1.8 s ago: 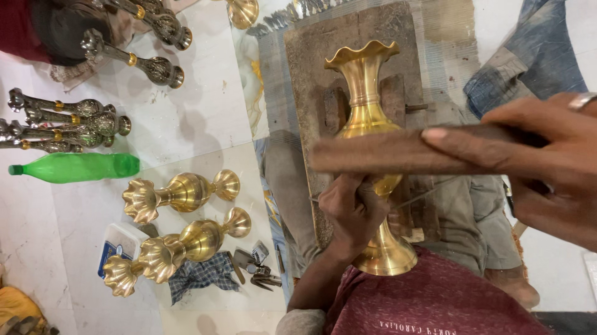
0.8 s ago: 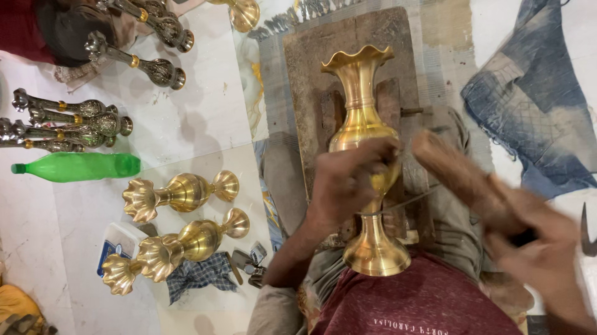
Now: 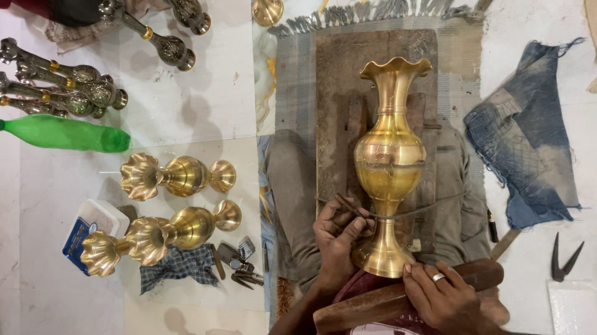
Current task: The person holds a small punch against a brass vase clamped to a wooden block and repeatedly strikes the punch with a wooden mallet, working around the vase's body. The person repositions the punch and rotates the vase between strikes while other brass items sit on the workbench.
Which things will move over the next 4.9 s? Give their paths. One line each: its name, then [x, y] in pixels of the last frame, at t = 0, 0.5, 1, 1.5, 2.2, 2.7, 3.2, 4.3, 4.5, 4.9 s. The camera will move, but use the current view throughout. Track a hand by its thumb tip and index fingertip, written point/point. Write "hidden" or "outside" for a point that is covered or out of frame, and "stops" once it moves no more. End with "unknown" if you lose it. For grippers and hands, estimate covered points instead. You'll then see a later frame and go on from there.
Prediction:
wooden mallet stick: [406, 298] [482, 221] [457, 140] [481, 115] [571, 203] [490, 228] [482, 201] [458, 85] [448, 81] [429, 91]
small metal punch: [353, 209] [389, 119] [387, 132] [402, 136] [431, 156] [433, 175] [416, 133] [390, 130] [386, 131] [378, 139]
left hand: [361, 217]/[354, 202] [395, 141]/[389, 108] [379, 147]/[382, 116] [392, 161]/[398, 120] [398, 168]/[440, 143] [417, 171]/[450, 165] [399, 153]/[425, 118] [380, 151]/[386, 120] [375, 150]/[380, 122] [368, 152]/[374, 127]
right hand: [417, 287]/[411, 271] [460, 253]/[469, 232] [487, 194]/[488, 143] [540, 127]/[505, 79] [521, 232]/[541, 209] [472, 261]/[499, 236] [466, 245]/[492, 206] [515, 123]/[472, 74] [522, 118]/[463, 78] [512, 119]/[449, 70]

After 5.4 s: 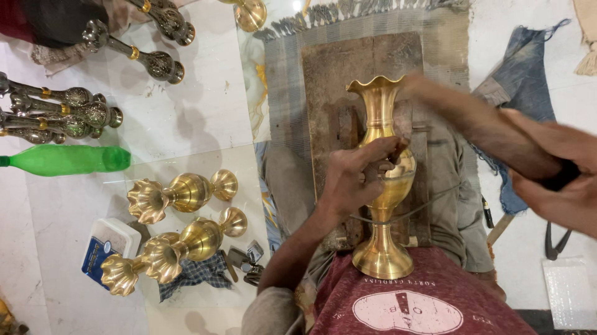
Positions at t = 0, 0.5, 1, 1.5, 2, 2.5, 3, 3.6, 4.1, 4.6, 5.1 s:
wooden mallet stick: [490, 130] [503, 205] [470, 229] [468, 185] [501, 156] [483, 102] [423, 92] [463, 125] [531, 181] [553, 271] [485, 230]
small metal punch: [397, 152] [418, 166] [416, 184] [408, 144] [401, 147] [377, 149] [367, 157] [387, 153] [414, 168] [415, 186] [374, 146]
left hand: [380, 174]/[394, 138] [387, 172]/[430, 154] [407, 179]/[431, 178] [396, 164]/[414, 128] [390, 162]/[404, 130] [371, 157]/[375, 133] [358, 161]/[360, 144] [377, 161]/[385, 142] [390, 166]/[417, 156] [390, 174]/[429, 181] [376, 156]/[379, 138]
right hand: [517, 177]/[498, 123] [498, 238]/[522, 200] [466, 256]/[494, 229] [467, 230]/[484, 185] [552, 199]/[525, 147] [523, 145]/[475, 98] [506, 118]/[440, 67] [500, 149]/[454, 111] [518, 236]/[531, 191] [482, 273]/[504, 262] [462, 259]/[480, 244]

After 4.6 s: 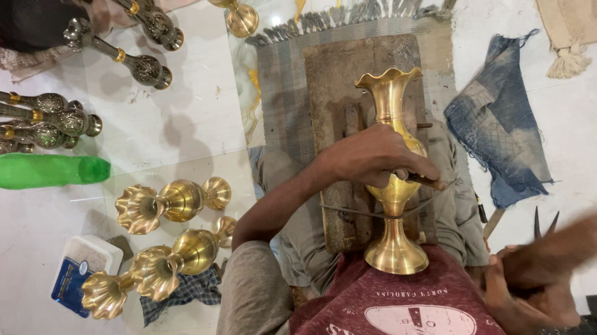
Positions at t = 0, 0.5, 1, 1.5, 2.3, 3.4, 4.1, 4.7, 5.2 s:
wooden mallet stick: [555, 256] [489, 221] [474, 158] [482, 136] [416, 110] [435, 120] [485, 178] [476, 229] [481, 204]
small metal punch: [423, 181] [387, 139] [406, 142] [398, 145] [373, 154] [385, 152] [407, 164] [417, 187] [380, 158]
left hand: [395, 171]/[438, 174] [388, 149]/[394, 130] [387, 160]/[407, 126] [384, 157]/[399, 127] [371, 160]/[368, 141] [378, 158]/[382, 144] [402, 178]/[421, 153] [394, 186]/[433, 183] [382, 168]/[381, 149]
right hand: [487, 265]/[508, 252] [469, 252]/[486, 235] [482, 205]/[496, 160] [546, 169]/[508, 119] [508, 123]/[430, 96] [517, 135]/[445, 98] [521, 223]/[519, 184] [496, 258]/[512, 237] [468, 239]/[492, 205]

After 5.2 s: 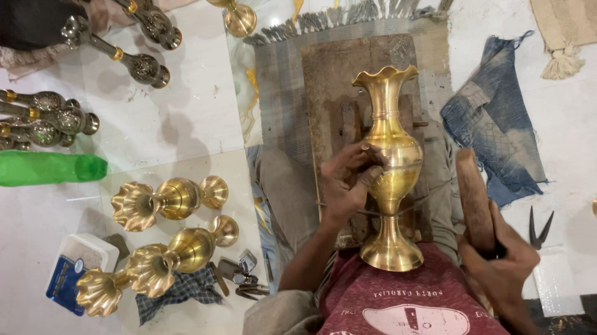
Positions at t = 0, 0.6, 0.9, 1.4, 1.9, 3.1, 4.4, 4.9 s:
wooden mallet stick: [476, 203] [415, 121] [398, 123] [396, 125] [366, 131] [497, 173] [468, 222] [466, 219]
small metal punch: [375, 156] [369, 154] [367, 156] [365, 164] [365, 164] [416, 163] [422, 190] [417, 175]
left hand: [377, 166]/[377, 147] [360, 164]/[360, 142] [361, 163]/[358, 146] [368, 167]/[361, 158] [364, 172]/[356, 155] [401, 183]/[412, 156] [395, 177]/[434, 184] [398, 165]/[431, 169]
right hand: [463, 237]/[486, 204] [489, 139]/[434, 105] [494, 124]/[416, 96] [480, 130]/[408, 105] [463, 131]/[385, 124] [510, 222]/[513, 170] [454, 248]/[483, 226] [461, 247]/[485, 222]

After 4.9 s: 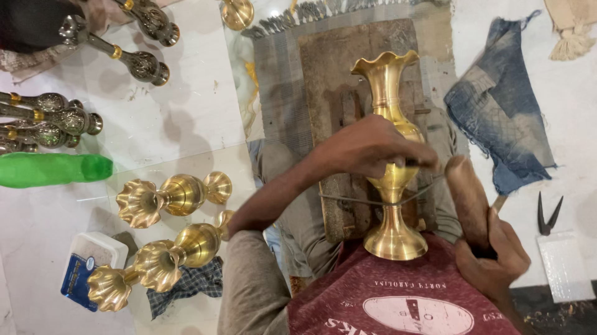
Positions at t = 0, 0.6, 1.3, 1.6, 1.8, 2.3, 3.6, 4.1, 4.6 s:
wooden mallet stick: [471, 207] [463, 182] [483, 218] [466, 218] [461, 206] [443, 153] [470, 163] [465, 198] [478, 215]
small metal punch: [420, 164] [407, 154] [423, 184] [423, 182] [417, 172] [375, 160] [404, 160] [411, 169] [416, 178]
left hand: [401, 154]/[434, 157] [401, 169]/[411, 141] [411, 170]/[432, 176] [416, 176]/[433, 176] [410, 188]/[426, 166] [367, 165]/[364, 146] [397, 180]/[414, 148] [409, 188]/[423, 165] [413, 193]/[425, 177]
right hand: [467, 235]/[491, 210] [449, 217]/[475, 180] [460, 232]/[475, 220] [467, 226]/[476, 221] [471, 235]/[484, 214] [472, 192]/[471, 148] [514, 198]/[507, 151] [486, 241]/[501, 206] [473, 245]/[488, 220]

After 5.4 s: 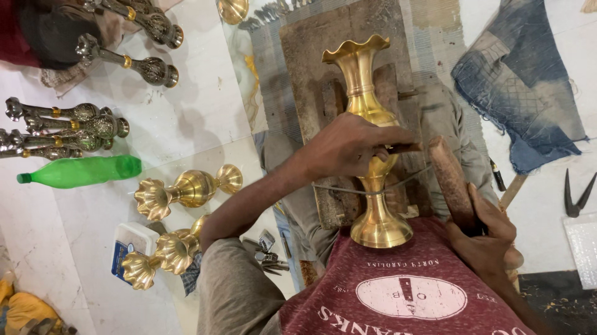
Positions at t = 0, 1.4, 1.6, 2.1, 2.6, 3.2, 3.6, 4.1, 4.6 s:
wooden mallet stick: [454, 186] [454, 136] [432, 127] [394, 116] [385, 126] [448, 139] [482, 166] [452, 201] [468, 225]
small metal punch: [404, 148] [383, 143] [367, 145] [359, 150] [371, 148] [386, 145] [402, 152] [402, 175] [399, 187]
left hand: [390, 163]/[414, 140] [373, 163]/[375, 136] [366, 149]/[364, 133] [357, 151]/[350, 140] [359, 154]/[364, 143] [370, 162]/[389, 131] [391, 164]/[402, 147] [386, 165]/[409, 164] [382, 174]/[402, 173]
right hand: [451, 218]/[471, 184] [498, 180]/[473, 131] [492, 163]/[460, 113] [466, 143]/[418, 97] [466, 141]/[408, 108] [492, 172]/[489, 118] [491, 199]/[499, 173] [451, 222]/[471, 204] [453, 226]/[465, 210]

